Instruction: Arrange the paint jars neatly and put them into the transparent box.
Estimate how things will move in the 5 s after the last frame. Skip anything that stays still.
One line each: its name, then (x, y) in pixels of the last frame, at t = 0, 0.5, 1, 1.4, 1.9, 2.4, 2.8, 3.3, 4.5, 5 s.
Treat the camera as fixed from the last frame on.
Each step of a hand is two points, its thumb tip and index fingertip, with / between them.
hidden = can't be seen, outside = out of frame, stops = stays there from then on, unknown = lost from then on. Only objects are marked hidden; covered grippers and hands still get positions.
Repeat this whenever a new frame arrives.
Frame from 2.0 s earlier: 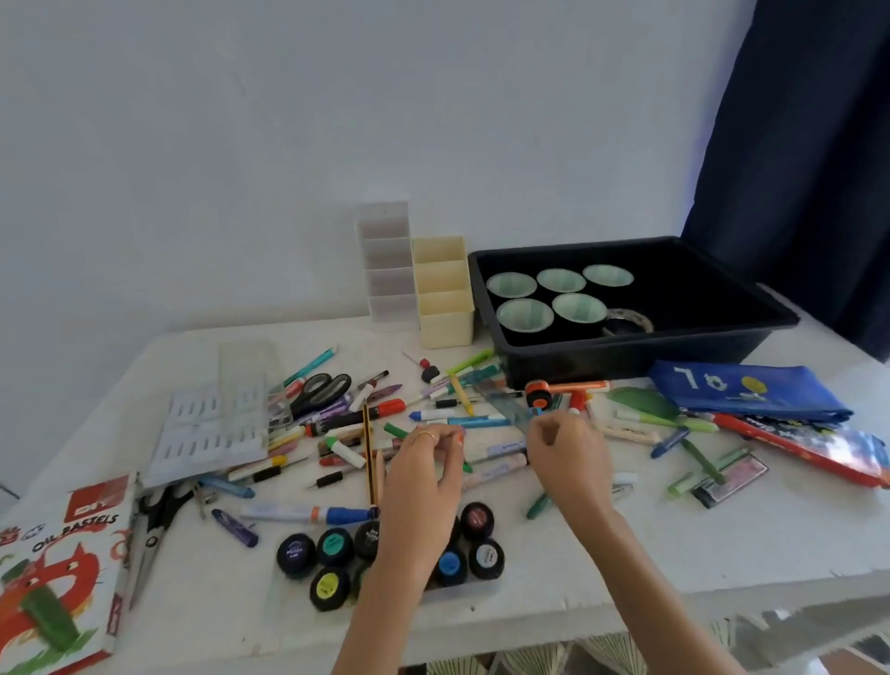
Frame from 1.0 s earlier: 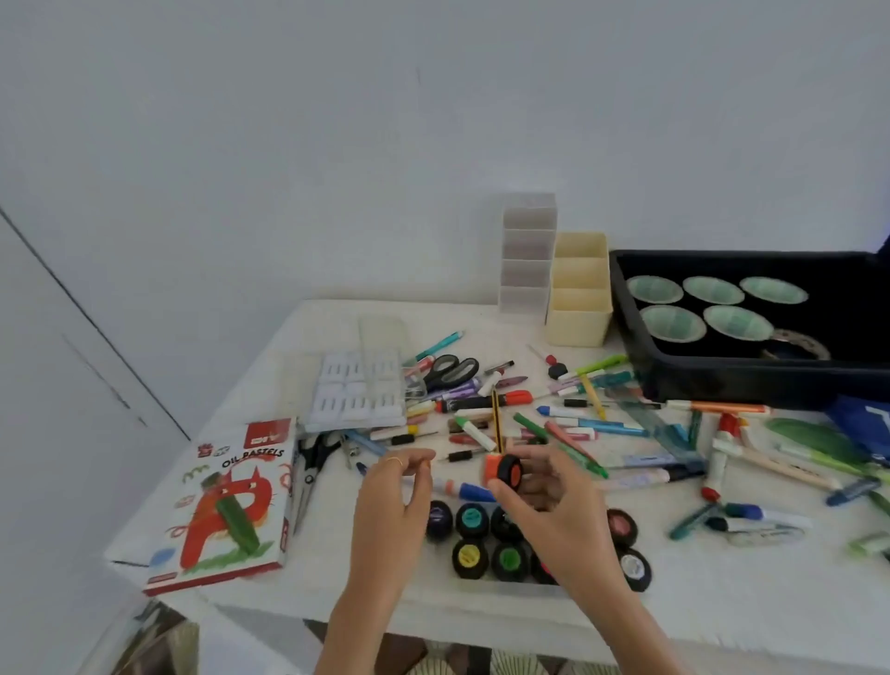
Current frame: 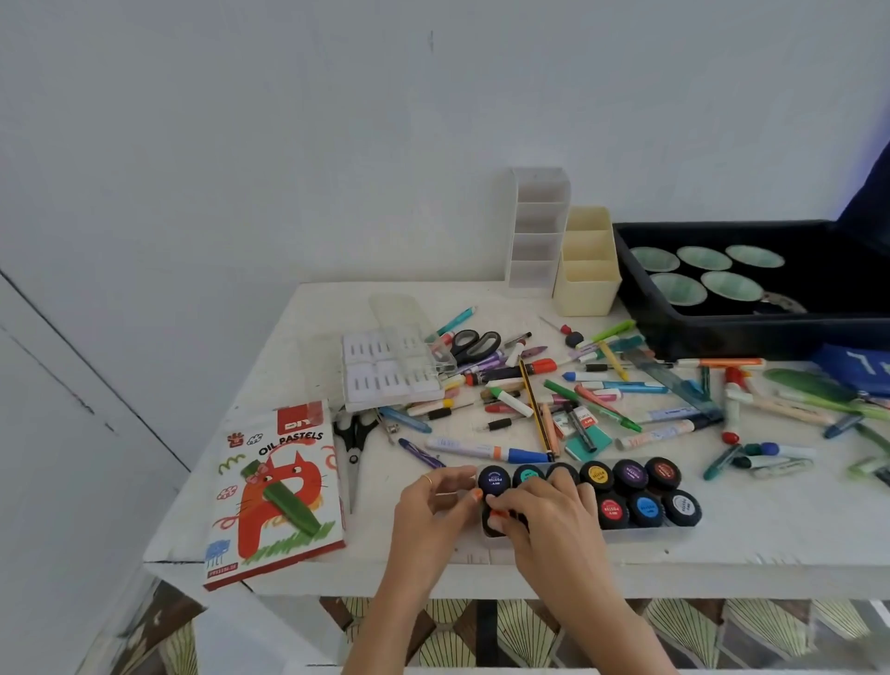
clear plastic paint box lid: (402, 335) (402, 335) (402, 335) (408, 323) (535, 371) (576, 454) (574, 476) (571, 483) (582, 491) (585, 492)
left hand: (477, 493)/(479, 471) (474, 480)/(477, 465) (473, 352)/(402, 316) (455, 345)/(388, 322) (518, 450)/(486, 345) (503, 449)/(480, 424) (504, 460)/(479, 438) (496, 475)/(476, 456) (516, 512)/(468, 485) (511, 511)/(481, 481)
right hand: (500, 539)/(493, 514) (505, 529)/(496, 514) (542, 437)/(524, 429) (560, 411)/(541, 406) (639, 319)/(609, 326) (676, 431)/(682, 413) (672, 463)/(688, 446) (663, 470)/(674, 450) (685, 502)/(700, 468) (694, 503)/(687, 467)

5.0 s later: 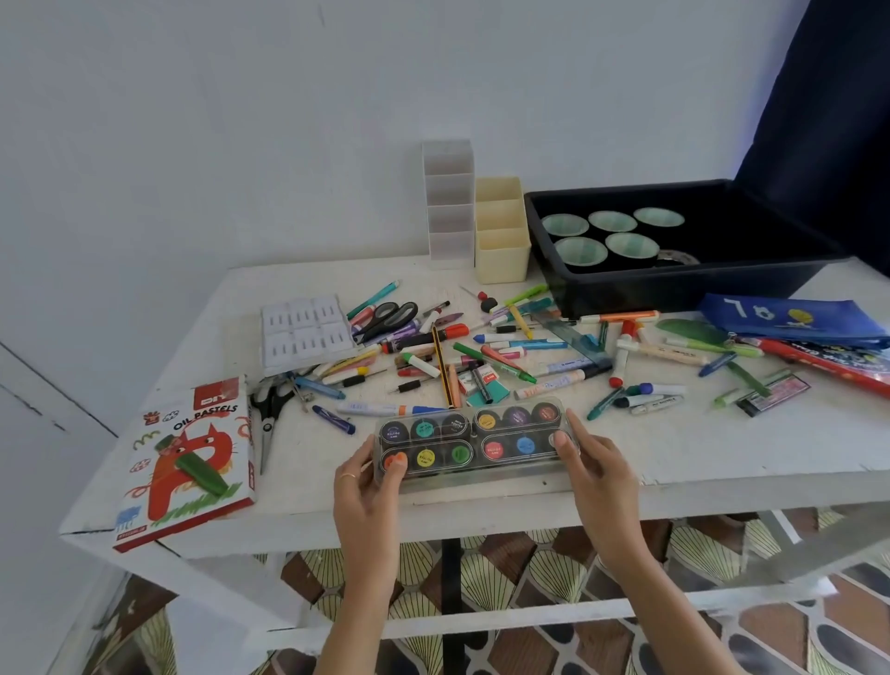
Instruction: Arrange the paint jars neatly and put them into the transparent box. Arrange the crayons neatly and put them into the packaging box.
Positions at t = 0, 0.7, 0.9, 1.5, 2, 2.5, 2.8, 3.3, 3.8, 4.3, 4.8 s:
orange paint jar with black lid: (392, 462) (392, 462) (384, 440) (586, 285) outside outside outside outside hidden hidden hidden
clear plastic paint box lid: (471, 437) (474, 440) (470, 424) (661, 328) outside outside outside outside stops
transparent box of paint jars: (473, 454) (475, 455) (469, 439) (657, 335) outside outside outside outside stops
left hand: (400, 458)/(377, 434) (441, 483)/(369, 429) (432, 468)/(357, 405) (587, 322)/(574, 278) outside/(883, 258) outside outside outside (639, 323)/(660, 314) (348, 384)/(365, 368) (231, 364)/(208, 378)
right hand: (559, 436)/(564, 408) (524, 480)/(564, 393) (524, 477)/(557, 394) (686, 402)/(744, 337) outside outside outside outside (685, 341)/(675, 336) (441, 385)/(423, 388) (278, 379)/(259, 354)

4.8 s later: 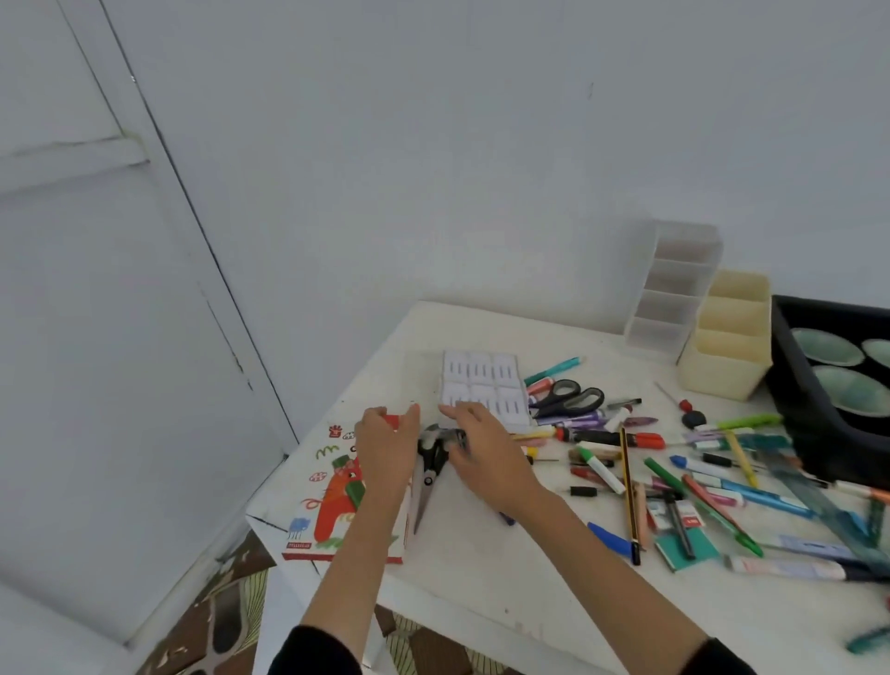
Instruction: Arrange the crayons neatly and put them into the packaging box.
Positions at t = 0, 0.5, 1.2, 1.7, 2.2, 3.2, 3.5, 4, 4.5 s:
white rectangular slotted case: (484, 388) (522, 384) stops
clear plastic crayon tray: (424, 390) (440, 386) (678, 484) (753, 664) (755, 657) (730, 635) (719, 631) stops
blue crayon in white wrapper: (693, 466) (693, 466) (693, 466) (693, 466) (693, 466) (693, 466) (696, 466) (716, 446) (843, 600)
left hand: (416, 407)/(389, 410) (389, 408)/(390, 402) (582, 468)/(590, 468) outside/(679, 664) (728, 644)/(702, 600) (653, 590)/(664, 572) (648, 584)/(661, 564) (645, 580)/(658, 559) (635, 582)/(645, 564)
right hand: (454, 439)/(442, 405) (500, 417)/(498, 395) (810, 518)/(781, 514) outside outside/(872, 673) (757, 491)/(741, 465) (722, 476)/(705, 466) (712, 449)/(711, 436) (810, 593)/(823, 579)

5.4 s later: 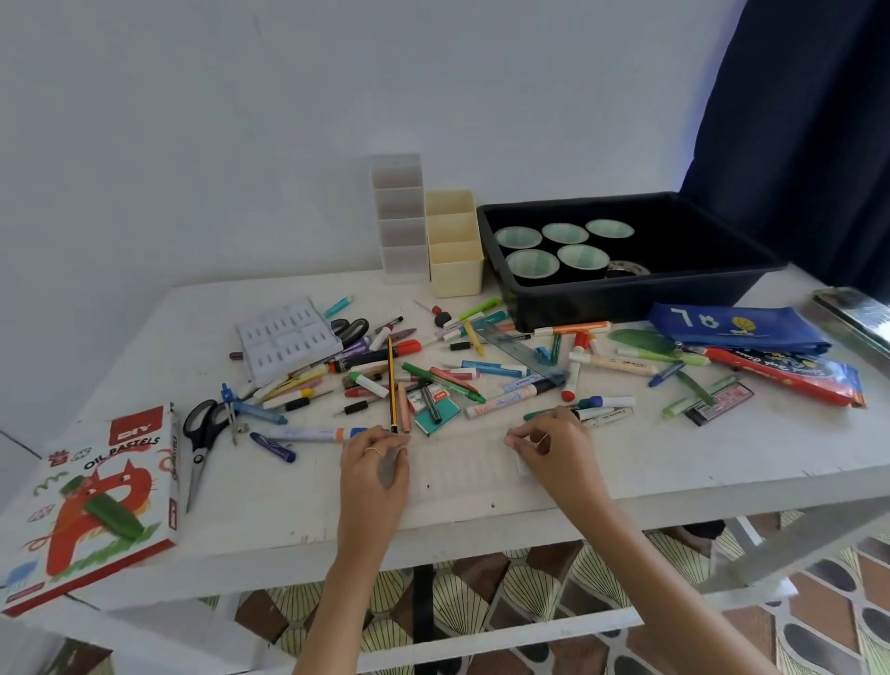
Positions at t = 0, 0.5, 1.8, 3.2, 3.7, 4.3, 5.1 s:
dark blue crayon in white wrapper: (612, 402) (612, 402) (611, 369) (510, 450) stops
dark green crayon in white wrapper: (585, 404) hidden (551, 373) (473, 446) (497, 454) stops
left hand: (402, 457)/(407, 439) (417, 415)/(415, 396) (550, 363)/(548, 359) (469, 418)/(462, 410) (499, 427)/(482, 410) (500, 440)/(487, 437) (498, 436)/(493, 433)
right hand: (509, 437)/(513, 433) (578, 416)/(568, 410) (612, 372)/(614, 343) (507, 447)/(502, 428) (529, 435)/(519, 418) stops

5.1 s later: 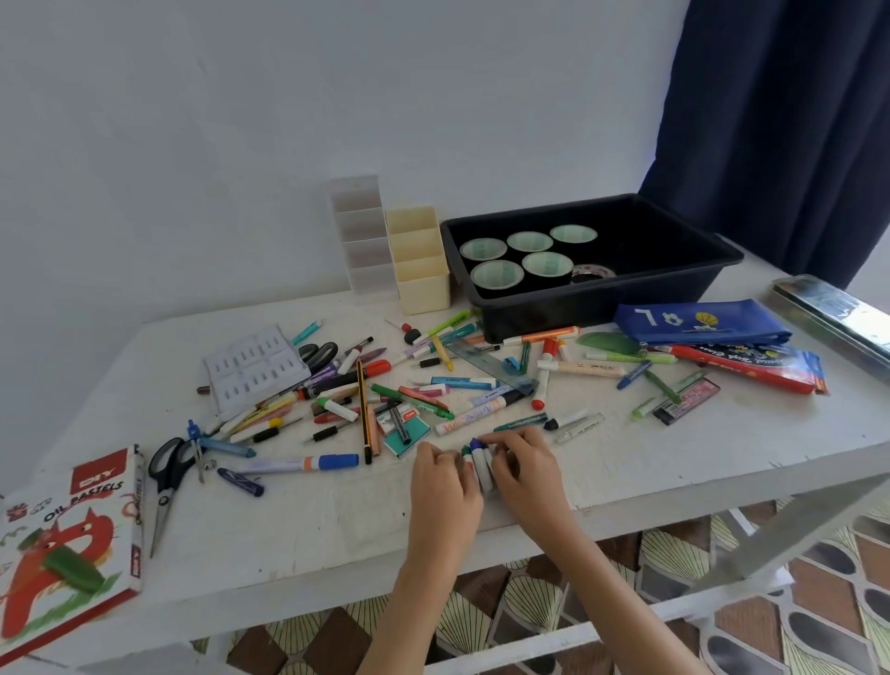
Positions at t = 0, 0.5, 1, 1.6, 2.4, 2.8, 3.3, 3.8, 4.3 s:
black crayon in white wrapper: (566, 420) (566, 420) (566, 420) (566, 420) (541, 421) (447, 450) (446, 465) hidden hidden
left hand: (466, 452)/(462, 449) (462, 463)/(465, 440) (475, 454)/(463, 441) (460, 455)/(456, 436) (405, 460)/(411, 443) (428, 479)/(428, 465) (424, 477)/(428, 464) (413, 454)/(419, 437) (285, 434)/(297, 419)
right hand: (498, 446)/(483, 436) (481, 448)/(473, 436) (491, 455)/(478, 435) (478, 456)/(478, 435) (541, 434)/(535, 416) (445, 458)/(438, 426) (441, 461)/(435, 437) (438, 448)/(437, 434) (337, 404)/(331, 398)

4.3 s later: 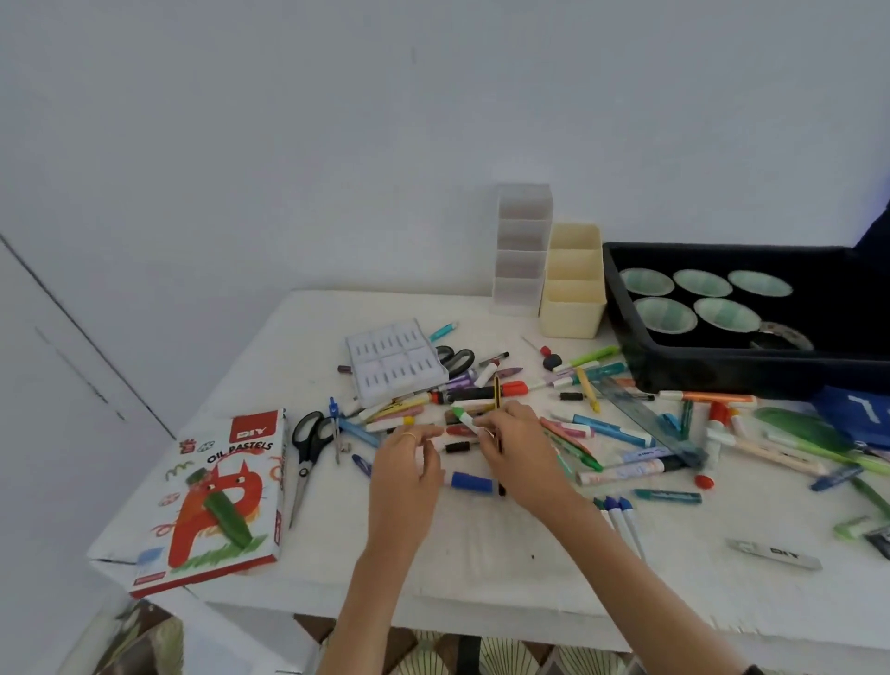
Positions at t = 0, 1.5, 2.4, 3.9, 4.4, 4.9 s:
white rectangular slotted case: (395, 360) (395, 360) (395, 360) (395, 360) (395, 360) (380, 342)
light green crayon in white wrapper: (469, 420) (586, 500) (577, 519) hidden hidden hidden
yellow crayon in white wrapper: (392, 423) (539, 497) (547, 497) (565, 518) hidden hidden
left hand: (427, 441)/(441, 428) (543, 501)/(543, 482) (559, 502)/(548, 481) (541, 522)/(546, 484) (404, 423)/(409, 400) (348, 357)/(342, 342)
right hand: (479, 422)/(471, 412) (569, 500)/(572, 472) (574, 504)/(573, 484) (551, 511)/(551, 484) (488, 430)/(478, 425) (415, 363)/(419, 347)

